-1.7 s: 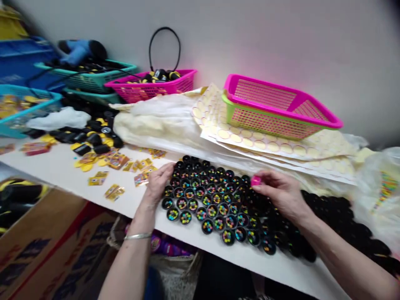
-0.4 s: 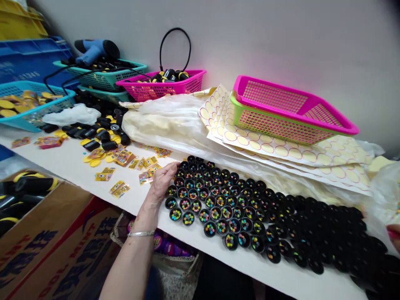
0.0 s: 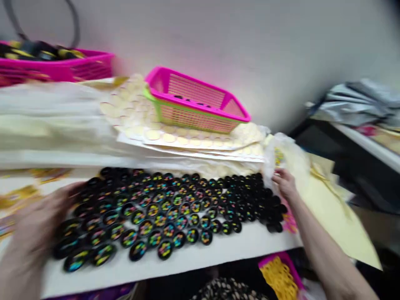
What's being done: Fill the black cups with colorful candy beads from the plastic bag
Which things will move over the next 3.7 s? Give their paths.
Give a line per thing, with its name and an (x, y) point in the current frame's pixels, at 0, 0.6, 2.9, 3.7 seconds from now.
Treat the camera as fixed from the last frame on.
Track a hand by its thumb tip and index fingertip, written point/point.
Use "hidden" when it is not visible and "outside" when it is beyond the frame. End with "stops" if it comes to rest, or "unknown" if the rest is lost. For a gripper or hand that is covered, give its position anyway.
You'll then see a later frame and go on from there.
small pink plastic scoop: hidden (247, 166) (276, 172) (127, 176)
right hand: (276, 177)/(278, 173) (242, 172)/(246, 163) (268, 175)/(271, 170) (127, 178)/(124, 180)

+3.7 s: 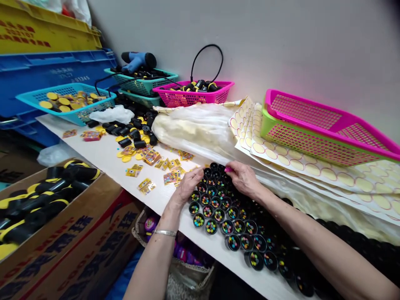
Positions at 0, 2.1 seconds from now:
small pink plastic scoop: (228, 169) outside
left hand: (203, 173)/(207, 168) (206, 162)/(208, 165)
right hand: (228, 171)/(224, 172) outside

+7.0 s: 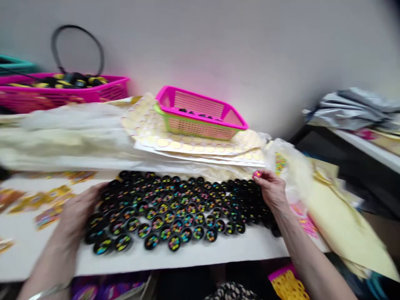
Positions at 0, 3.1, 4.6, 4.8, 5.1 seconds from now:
small pink plastic scoop: (258, 174) (220, 179) hidden hidden hidden
left hand: (106, 191)/(112, 186) (103, 192)/(114, 187) (97, 193)/(115, 187) (98, 192)/(115, 188) unknown
right hand: (256, 177)/(260, 173) (218, 184)/(219, 173) unknown

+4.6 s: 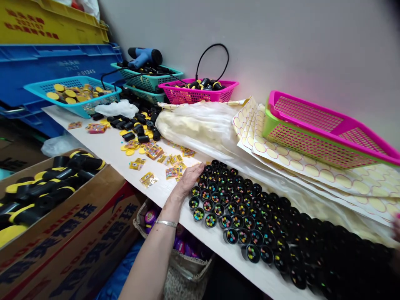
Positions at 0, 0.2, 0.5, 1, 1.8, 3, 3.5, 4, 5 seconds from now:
small pink plastic scoop: hidden hidden hidden outside (221, 161) hidden hidden outside (237, 156)

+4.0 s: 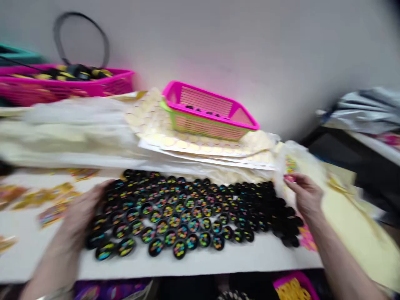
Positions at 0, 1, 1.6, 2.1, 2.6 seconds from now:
small pink plastic scoop: (289, 178) (143, 165) hidden hidden (228, 243)
left hand: (104, 188)/(114, 182) (101, 194)/(115, 185) (71, 190)/(102, 186) (22, 200)/(49, 198) (72, 258)/(84, 248)
right hand: (285, 181)/(288, 176) (138, 169)/(140, 167) unknown

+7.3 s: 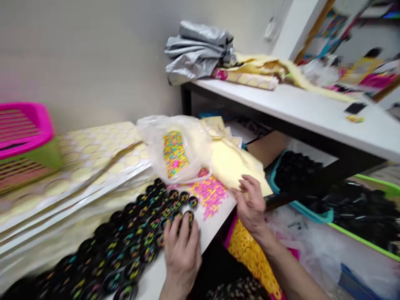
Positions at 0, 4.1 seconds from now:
left hand: (193, 237)/(196, 226) outside
right hand: (232, 192)/(234, 184) (225, 224)/(220, 225)

